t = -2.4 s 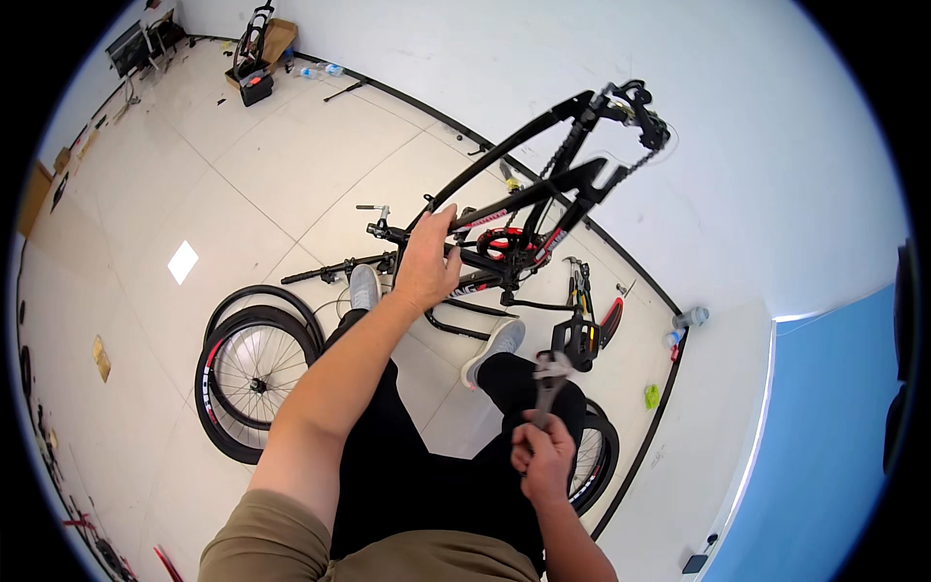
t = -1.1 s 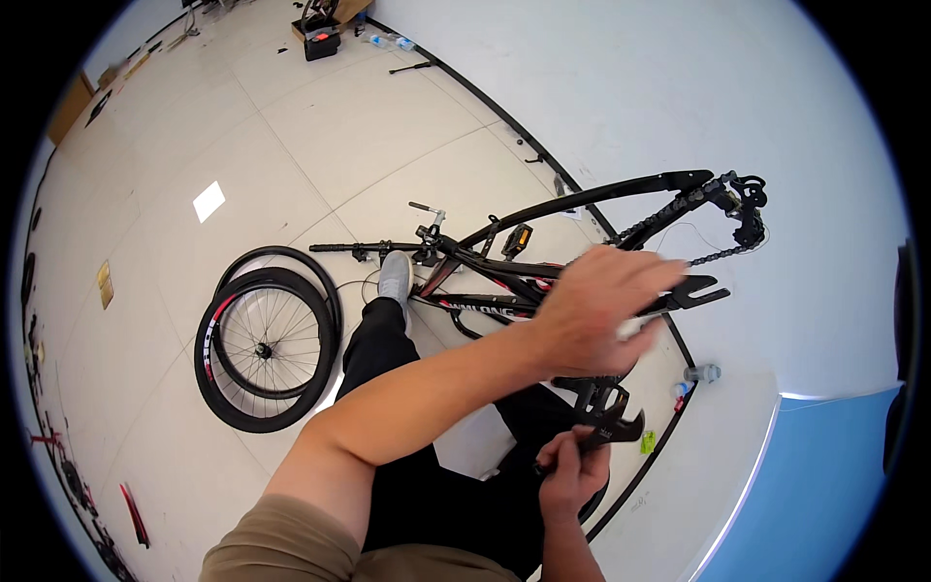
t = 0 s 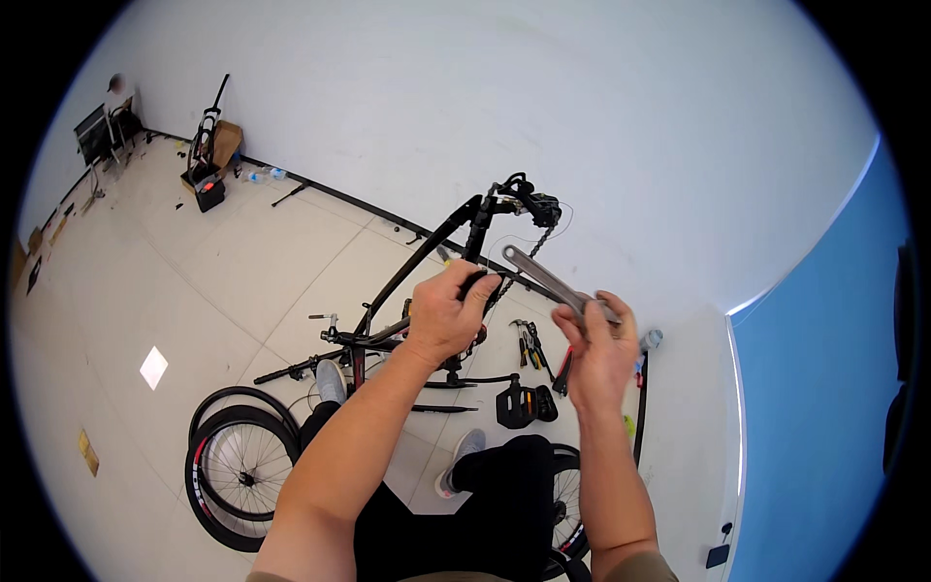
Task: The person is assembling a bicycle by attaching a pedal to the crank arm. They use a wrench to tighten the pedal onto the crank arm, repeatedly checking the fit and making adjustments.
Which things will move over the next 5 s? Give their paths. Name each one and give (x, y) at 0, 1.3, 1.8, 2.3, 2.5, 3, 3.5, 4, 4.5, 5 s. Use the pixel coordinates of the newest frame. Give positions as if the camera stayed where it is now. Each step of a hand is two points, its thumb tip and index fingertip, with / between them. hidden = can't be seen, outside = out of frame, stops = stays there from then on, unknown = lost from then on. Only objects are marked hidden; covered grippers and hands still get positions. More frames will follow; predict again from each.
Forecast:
black bicycle frame: (436, 298) (451, 311) (453, 320) (475, 327) (474, 326) (473, 331) (470, 327) (460, 318) (452, 329) (456, 328)
adjustable steel wrench: (560, 288) (484, 315) (471, 336) (450, 455) (444, 459) (433, 460) (483, 410) (518, 306) (500, 268) (424, 245)
left hand: (492, 277)/(479, 278) (490, 285)/(475, 238) (493, 281)/(478, 270) (492, 272)/(479, 273) (478, 268)/(461, 281) (461, 264)/(446, 270) (460, 265)/(444, 274) (466, 277)/(453, 284) (481, 292)/(452, 253) (485, 291)/(462, 278)
right hand: (594, 306)/(597, 296) (472, 358)/(488, 337) (459, 376)/(464, 354) (443, 477)/(441, 466) (440, 474)/(441, 464) (430, 464)/(431, 458) (485, 442)/(490, 422) (521, 353)/(527, 322) (508, 297)/(512, 283) (441, 243)/(451, 234)

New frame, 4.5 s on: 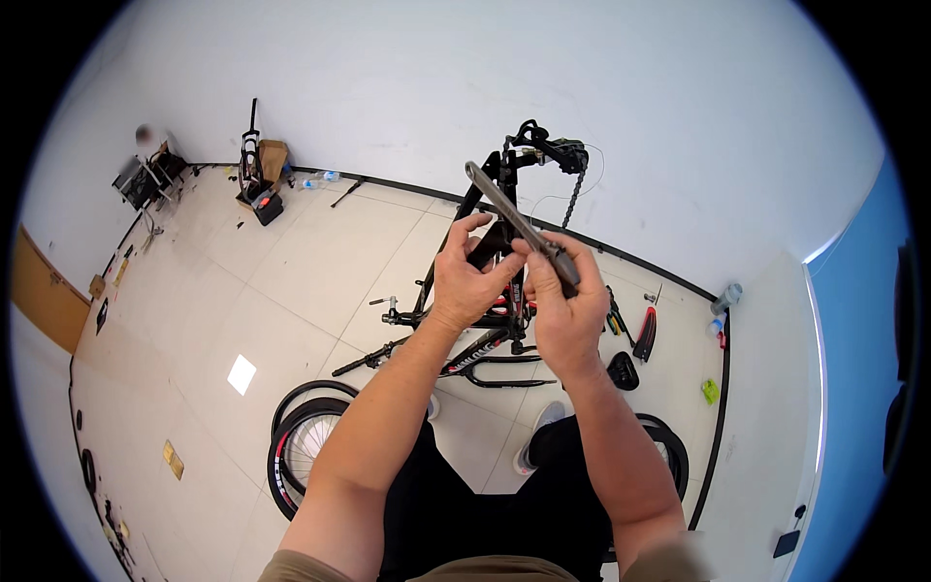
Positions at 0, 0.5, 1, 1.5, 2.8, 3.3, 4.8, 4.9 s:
black bicycle frame: (495, 298) (498, 297) (490, 305) (487, 297) (497, 280) (505, 278) (480, 286) (478, 286)
adjustable steel wrench: (521, 226) (448, 217) (478, 218) (482, 235) hidden hidden hidden hidden
black bicycle pedal: (582, 371) (582, 371) (582, 371) (582, 371) (570, 355) (562, 351) (468, 364) (463, 366)
left hand: (519, 255)/(484, 220) (523, 254)/(499, 244) (517, 267)/(478, 222) (505, 250)/(491, 253) (464, 237)/(459, 250) (486, 229)/(473, 234) (438, 238)/(446, 231) (438, 238)/(445, 231)
right hand: (534, 256)/(538, 240) (463, 211)/(475, 201) (471, 232)/(479, 224) (441, 199)/(480, 214) (574, 354)/(557, 350) (570, 352)/(548, 350) (461, 364)/(453, 376) (458, 366)/(451, 379)

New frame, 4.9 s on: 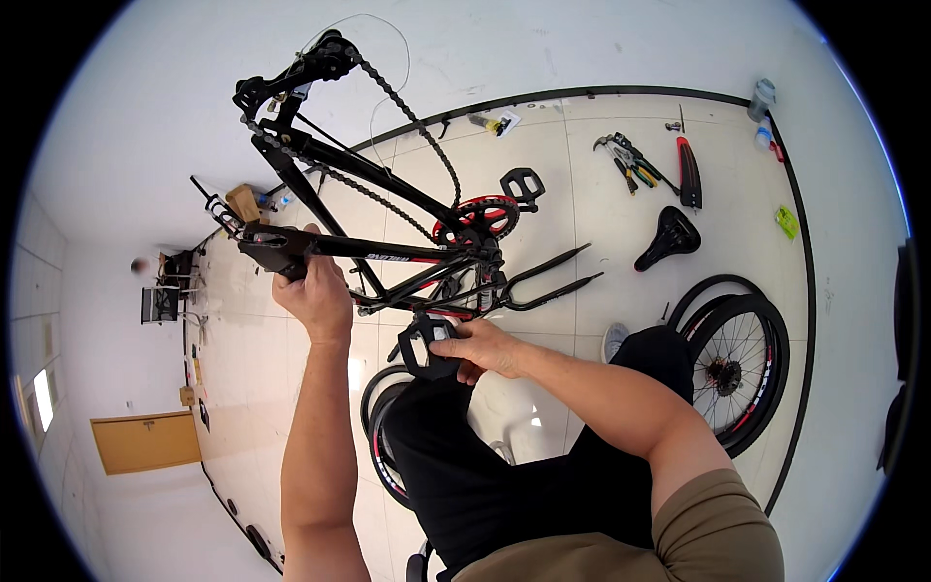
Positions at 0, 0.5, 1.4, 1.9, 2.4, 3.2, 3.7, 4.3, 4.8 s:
black bicycle frame: (396, 255) (394, 253) (398, 252) (398, 249) (399, 248) (405, 237) (410, 238) stops
black bicycle pedal: (431, 348) (429, 349) (441, 349) (471, 346) (494, 337) (542, 320) (568, 307) (585, 296) (595, 288)
left hand: (313, 242)/(318, 228) (314, 241)/(318, 226) (314, 241)/(321, 226) (312, 232)/(320, 221) (314, 231)/(320, 231) (317, 222)/(323, 238) (328, 216)/(331, 230) (346, 194)/(349, 208) (358, 196)/(355, 199)
right hand: (433, 345)/(442, 355) (431, 351)/(436, 355) (448, 362)/(456, 356) (476, 355)/(487, 348) (501, 345)/(511, 338) (553, 320)/(554, 318) (584, 302)/(587, 299) (615, 275)/(615, 282) (646, 260)/(625, 270)

